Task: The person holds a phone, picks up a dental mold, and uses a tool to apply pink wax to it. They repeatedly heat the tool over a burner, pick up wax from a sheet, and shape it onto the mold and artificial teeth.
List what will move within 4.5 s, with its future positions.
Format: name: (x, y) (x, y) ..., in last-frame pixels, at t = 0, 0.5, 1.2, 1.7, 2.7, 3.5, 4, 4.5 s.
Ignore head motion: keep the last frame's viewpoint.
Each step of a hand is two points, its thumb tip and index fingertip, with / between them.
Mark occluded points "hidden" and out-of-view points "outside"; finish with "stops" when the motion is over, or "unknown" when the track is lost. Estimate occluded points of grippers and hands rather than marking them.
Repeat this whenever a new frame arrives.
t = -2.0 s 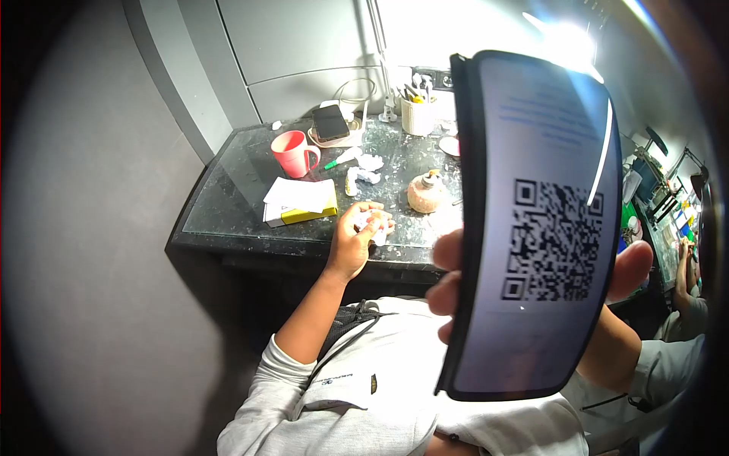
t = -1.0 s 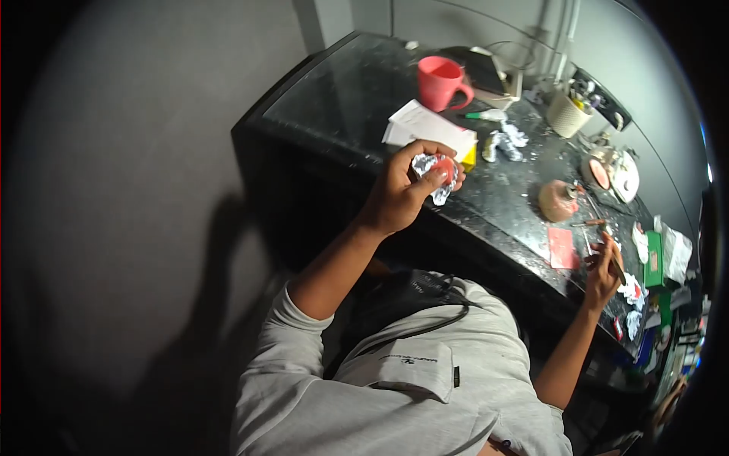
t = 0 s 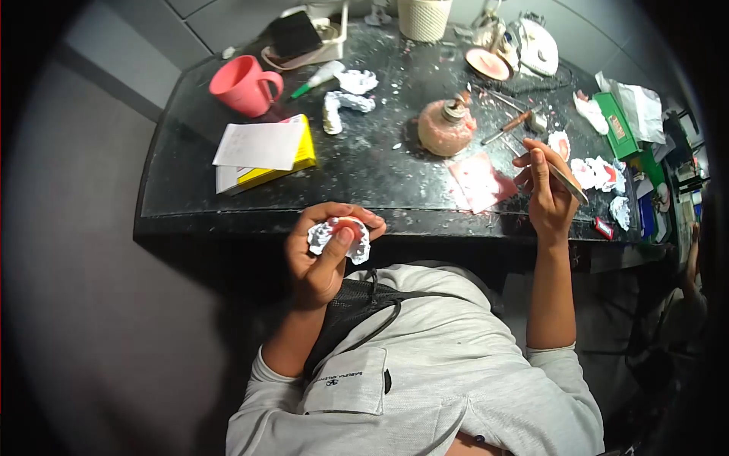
white dental mold with pink wax: (339, 238) (397, 168) (416, 172) (420, 171) (429, 182) (367, 90) (370, 74) (378, 81)
flat metal carving knife: (558, 174) (556, 174) (574, 182) (576, 183) (575, 191) (521, 186) (528, 195) (528, 195)
wooden-handled wax knife: (511, 124) (511, 124) (511, 124) (511, 124) (511, 124) (511, 124) (492, 136) (554, 92)
left hand: (347, 228)/(348, 206) (404, 149)/(401, 121) (420, 168)/(423, 128) (386, 140)/(422, 125) (391, 147)/(436, 142) (317, 52)/(375, 56) (346, 25)/(387, 44) (355, 34)/(399, 58)
right hand: (537, 150)/(525, 139) (530, 153)/(529, 142) (546, 154)/(542, 145) (546, 154)/(543, 144) (541, 160)/(540, 148) (521, 192)/(537, 190) (518, 115)/(516, 112) (556, 91)/(570, 68)

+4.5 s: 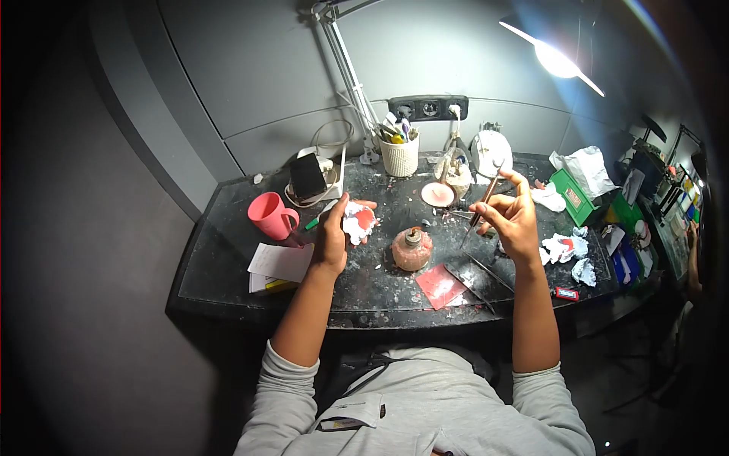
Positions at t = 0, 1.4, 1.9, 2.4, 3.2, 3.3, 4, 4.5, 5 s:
white dental mold with pink wax: (359, 222) (380, 235) (380, 228) (382, 228) (381, 228) (381, 227) (381, 228) (384, 233) (390, 238)
wooden-handled wax knife: (483, 203) (469, 207) (469, 208) (469, 208) (484, 193) (484, 194) (484, 193) (470, 207) (453, 221)
left hand: (342, 191)/(373, 204) (366, 200)/(387, 220) (362, 199)/(387, 207) (364, 202)/(389, 205) (363, 202)/(388, 204) (364, 202)/(389, 205) (364, 201)/(388, 205) (372, 207)/(391, 211) (383, 217)/(394, 214)
right hand: (481, 203)/(494, 177) (478, 204)/(476, 197) (479, 203)/(475, 198) (477, 204)/(475, 198) (497, 187)/(495, 183) (494, 188)/(492, 184) (496, 188)/(493, 183) (480, 200)/(479, 197) (464, 215)/(463, 208)

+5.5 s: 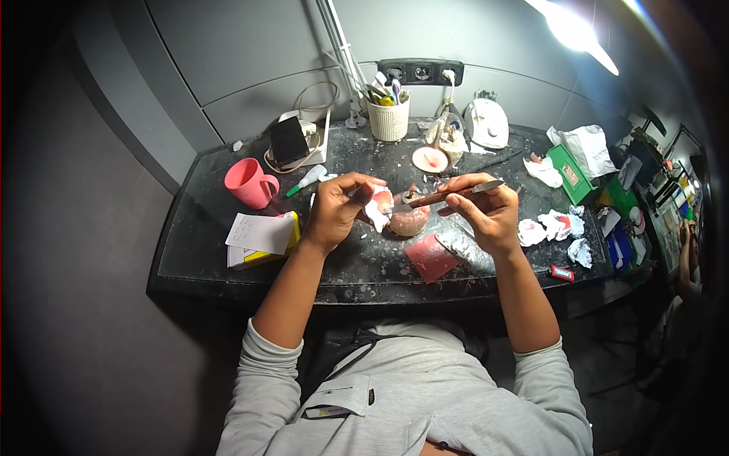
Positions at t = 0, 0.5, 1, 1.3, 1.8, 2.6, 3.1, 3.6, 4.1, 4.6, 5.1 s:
wooden-handled wax knife: (443, 196) (442, 196) (478, 163) (478, 165) (457, 181) (438, 195) (438, 195) (435, 196) (434, 199) (433, 200) (443, 193)
right hand: (452, 195)/(450, 183) (451, 196)/(449, 184) (490, 161)/(490, 154) (492, 159)/(488, 156) (472, 171)/(469, 169) (451, 188)/(449, 180) (449, 190)/(447, 182) (447, 191)/(444, 183) (443, 195)/(443, 188) (440, 199)/(441, 190) (455, 189)/(453, 180)

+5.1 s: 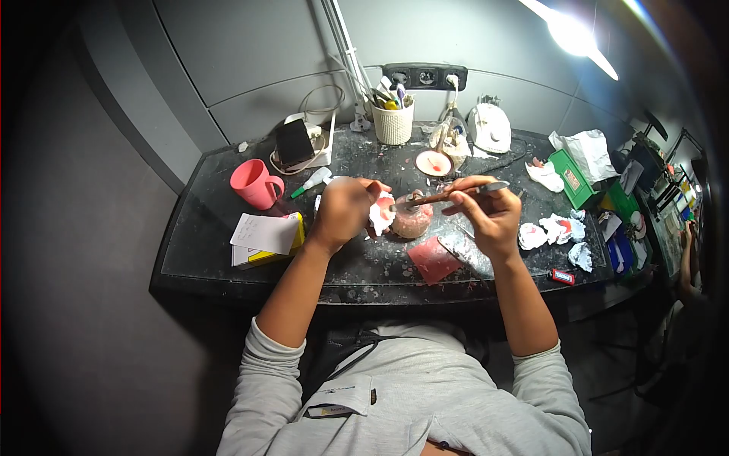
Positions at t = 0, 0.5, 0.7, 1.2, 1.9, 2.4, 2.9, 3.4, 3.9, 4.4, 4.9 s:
wooden-handled wax knife: (445, 196) (444, 197) (439, 202) (441, 202) (435, 200) (467, 182) stops
right hand: (458, 192)/(455, 183) (459, 191)/(457, 183) (452, 195)/(450, 187) (453, 195)/(451, 187) (449, 196)/(446, 186) (482, 168)/(480, 168) stops

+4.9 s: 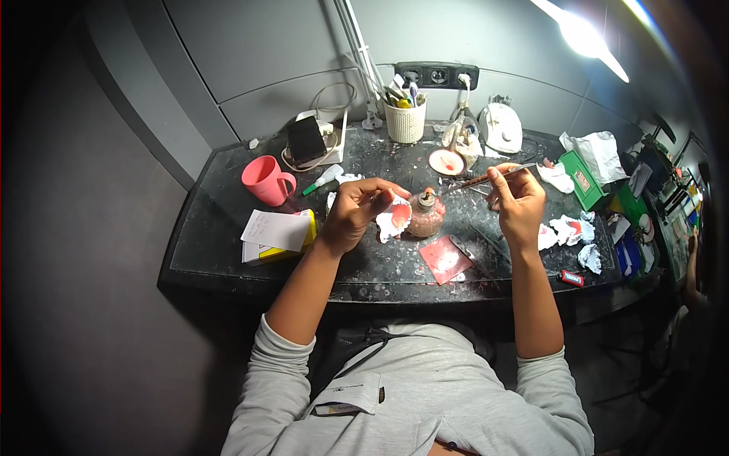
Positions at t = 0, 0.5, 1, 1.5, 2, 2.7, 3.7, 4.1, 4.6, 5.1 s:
white dental mold with pink wax: (394, 218) (400, 244) (419, 280) (359, 227) (348, 213) (362, 194) (397, 174) (411, 182) (416, 191) (425, 189)
wooden-handled wax knife: (481, 180) (490, 181) (485, 184) (486, 186) (481, 190) (480, 197) (450, 224) (460, 217) stops
left hand: (390, 190)/(406, 195) (385, 217)/(405, 220) (403, 269)/(429, 249) (331, 212)/(354, 201) (319, 214)/(351, 198) (350, 207)/(357, 180) (395, 194)/(393, 148) (410, 207)/(413, 158) (413, 218)/(420, 167) (421, 216)/(428, 167)
right hand: (492, 168)/(493, 169) (493, 167)/(493, 173) (492, 168)/(494, 176) (494, 168)/(495, 176) (488, 170)/(491, 178) (485, 177)/(493, 186) (449, 199)/(454, 212) (460, 191)/(467, 203) stops

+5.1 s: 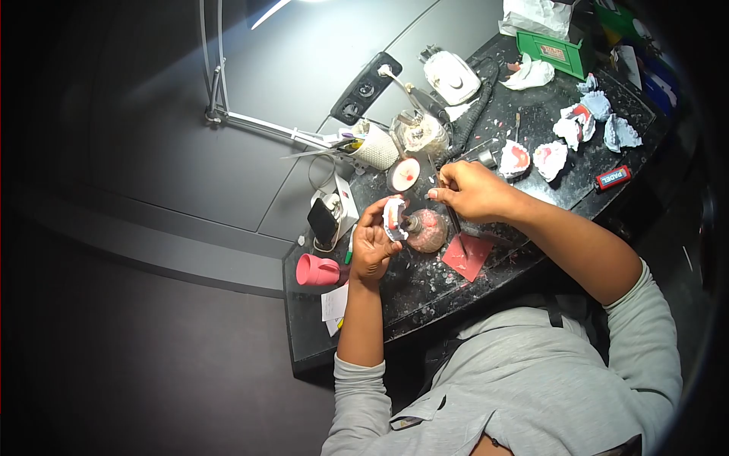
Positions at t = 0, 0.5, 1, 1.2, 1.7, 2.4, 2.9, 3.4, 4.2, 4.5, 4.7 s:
white dental mold with pink wax: (395, 218) (354, 263) (368, 283) (364, 257) (381, 223) (397, 219) (375, 244) (382, 276) (383, 325) (383, 332) (383, 324)
left hand: (404, 244)/(389, 194) (338, 289)/(348, 245) (333, 308)/(369, 263) (347, 275)/(361, 245) (392, 242)/(370, 200) (410, 243)/(387, 195) (386, 268)/(370, 223) (340, 287)/(377, 262) (335, 349)/(391, 296) (334, 356)/(390, 298) (335, 346)/(386, 292)

